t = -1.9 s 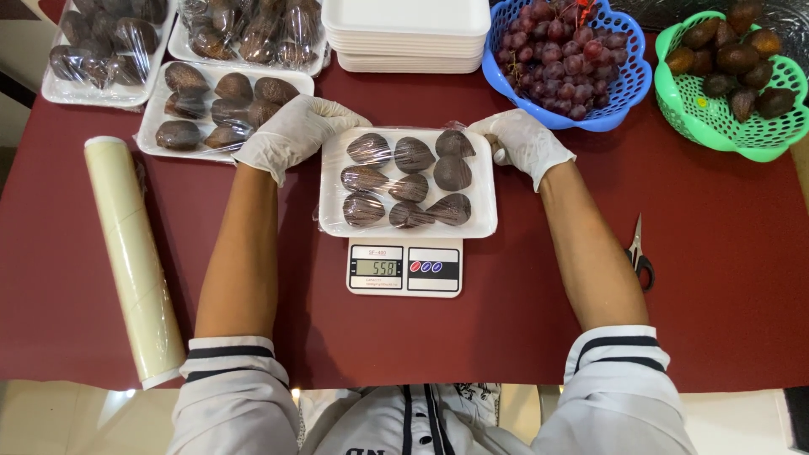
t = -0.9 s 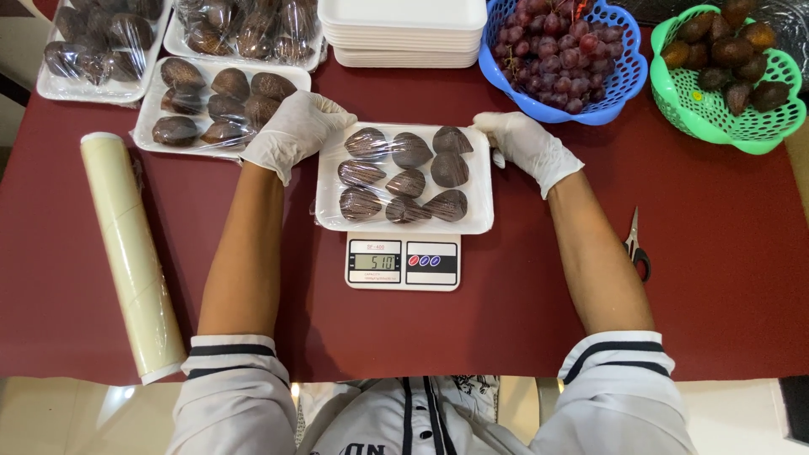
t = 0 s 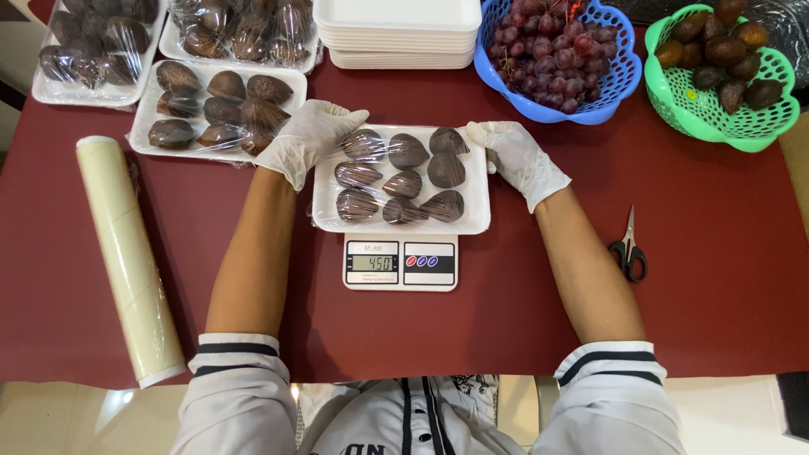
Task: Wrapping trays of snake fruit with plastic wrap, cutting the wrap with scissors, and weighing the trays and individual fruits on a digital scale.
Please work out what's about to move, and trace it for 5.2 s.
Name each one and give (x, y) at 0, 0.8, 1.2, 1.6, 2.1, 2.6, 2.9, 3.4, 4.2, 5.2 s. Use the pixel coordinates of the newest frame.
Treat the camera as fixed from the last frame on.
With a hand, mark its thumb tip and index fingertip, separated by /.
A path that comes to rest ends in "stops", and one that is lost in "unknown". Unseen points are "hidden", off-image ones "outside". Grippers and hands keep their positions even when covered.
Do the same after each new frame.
plastic-wrapped tray of snake fruit: (401, 179) (399, 177) (401, 176) (400, 173) (403, 174) (402, 173) (403, 172) (401, 173) (282, 193) (220, 206)
left hand: (375, 119)/(364, 130) (357, 115)/(349, 129) (345, 111)/(337, 128) (337, 114)/(328, 126) (318, 168)/(315, 173) (322, 160)/(320, 173) (321, 163)/(321, 174) (320, 163)/(321, 170) (180, 182)/(184, 192) (121, 200)/(119, 199)
right hand: (467, 127)/(462, 136) (459, 122)/(452, 138) (479, 125)/(468, 143) (478, 130)/(470, 145) (493, 162)/(486, 186) (490, 167)/(484, 189) (488, 166)/(485, 189) (488, 164)/(481, 183) (373, 184)/(381, 193) (296, 215)/(306, 230)

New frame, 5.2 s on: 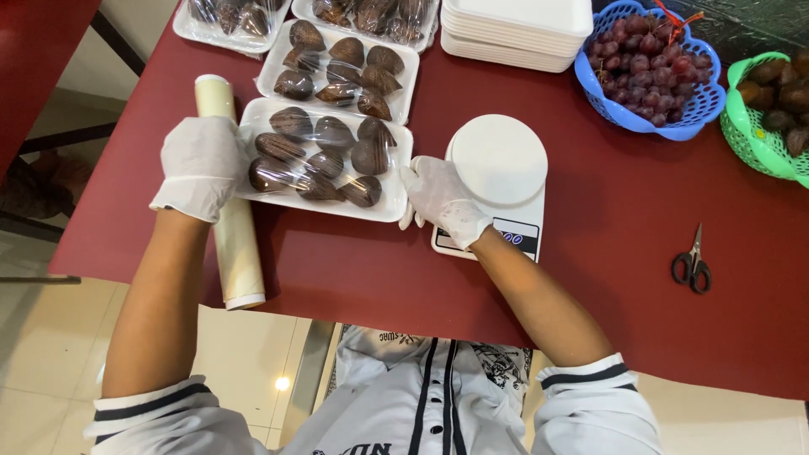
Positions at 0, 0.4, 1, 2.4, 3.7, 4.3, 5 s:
roll of plastic wrap: (230, 202) (229, 203) (219, 197) (214, 194) (196, 195) (199, 196) (189, 199)
left hand: (235, 138)/(230, 138) (230, 143)/(223, 144) (228, 134)/(207, 138) (223, 150)/(187, 121) (243, 189)/(225, 169) (212, 182)/(208, 175) (231, 200)/(205, 200)
right hand: (400, 176)/(401, 193) (395, 182)/(399, 195) (385, 183)/(389, 191) (403, 172)/(414, 185) (393, 170)/(401, 188) (390, 166)/(402, 186) (387, 171)/(396, 191)

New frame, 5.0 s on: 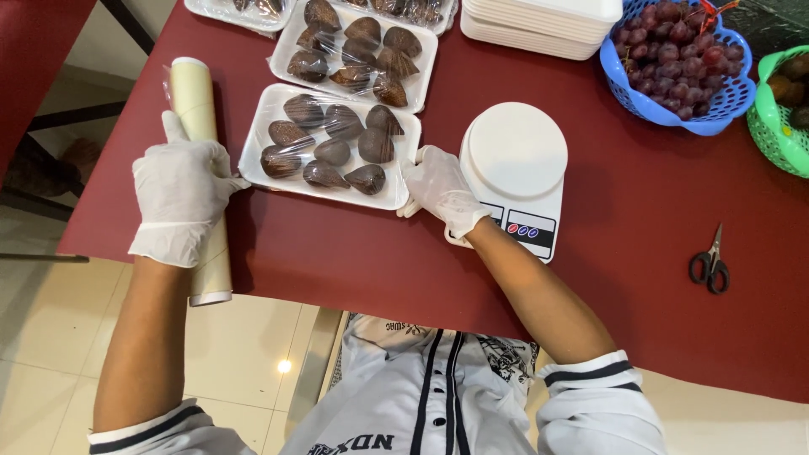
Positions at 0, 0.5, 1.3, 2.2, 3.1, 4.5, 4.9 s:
left hand: (243, 182)/(217, 182) (233, 182)/(174, 123) (241, 180)/(235, 173) (259, 195)/(233, 159) (230, 183)/(179, 154) (237, 181)/(153, 158) (238, 128)/(176, 113)
right hand: (403, 157)/(412, 178) (411, 169)/(408, 178) (394, 176)/(403, 173) (393, 179)/(405, 171) (425, 176)/(425, 163) (563, 234)/(568, 202) (647, 176)/(641, 147)

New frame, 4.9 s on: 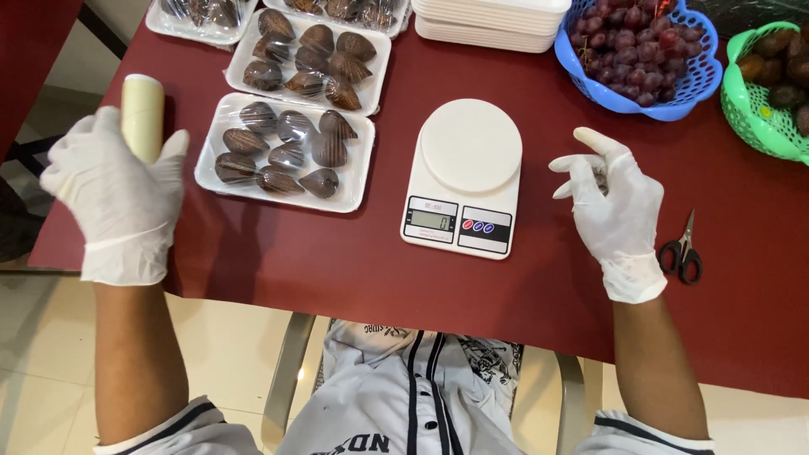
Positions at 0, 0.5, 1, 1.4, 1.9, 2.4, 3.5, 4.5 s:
white foam tray: (493, 3) (493, 3) (493, 3) outside outside outside outside (484, 129)
left hand: (186, 139)/(122, 128) outside/(391, 14) outside outside outside outside outside (397, 153)/(393, 126)
right hand: (584, 165)/(579, 136) (621, 22)/(603, 9) outside outside/(572, 10) outside outside/(567, 10) outside (568, 172)/(570, 146)

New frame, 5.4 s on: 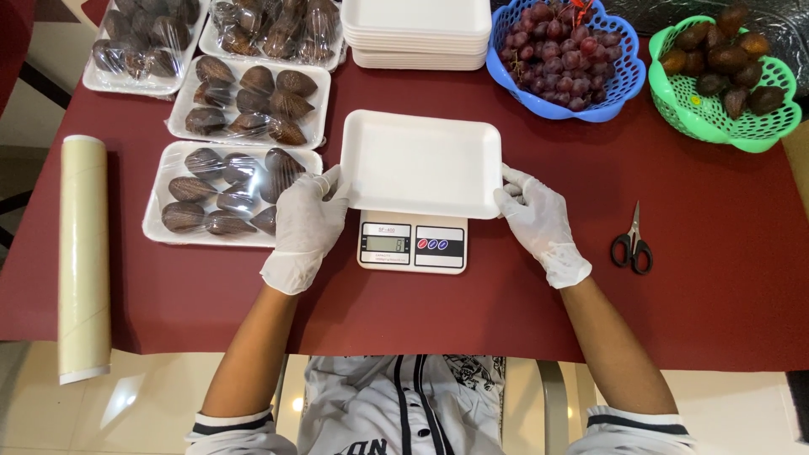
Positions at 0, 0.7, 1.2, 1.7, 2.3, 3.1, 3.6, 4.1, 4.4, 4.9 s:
brown snake fruit: (673, 62) (673, 62) (673, 62) (673, 62) (673, 62) (673, 62) (678, 67) (680, 71) (678, 72) (702, 58)
left hand: (347, 187)/(336, 170) (346, 184)/(336, 172) (345, 171)/(328, 158) (498, 116)/(476, 101) (669, 83)/(642, 90) (641, 52)/(646, 50) (642, 53)/(646, 54) (645, 56)/(650, 52) (647, 64)/(662, 55) (659, 53)/(672, 53)
right hand: (502, 195)/(503, 171) (507, 192)/(504, 167) (511, 186)/(515, 159) (604, 178)/(608, 145) (736, 157)/(741, 125) (714, 66)/(714, 51) (701, 72)/(682, 57) (702, 73)/(691, 72) (690, 78)/(684, 65) (714, 61)/(721, 40)

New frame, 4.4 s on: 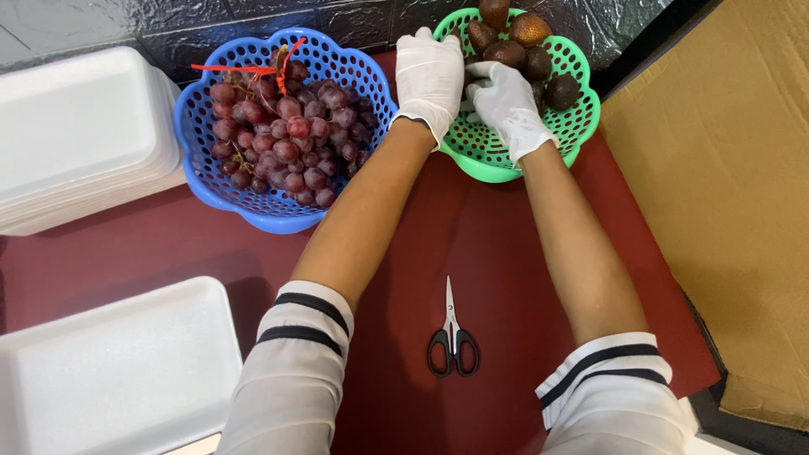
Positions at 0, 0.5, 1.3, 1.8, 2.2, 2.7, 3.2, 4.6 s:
brown snake fruit: (466, 76) (464, 75) (167, 270) (75, 341) (120, 320) (126, 316) (136, 305) (117, 336)
left hand: (434, 72)/(447, 56) (424, 73)/(435, 73) (189, 272)/(168, 225) (103, 348)/(79, 301) (132, 326)/(115, 295) (130, 319)/(119, 293) (132, 317)/(123, 289) (170, 303)/(135, 263)
right hand: (473, 88)/(466, 70) (470, 86)/(471, 53) (168, 333)/(133, 255) (78, 394)/(48, 336) (130, 352)/(91, 304) (143, 351)/(112, 297) (160, 326)/(137, 275) (185, 343)/(146, 281)

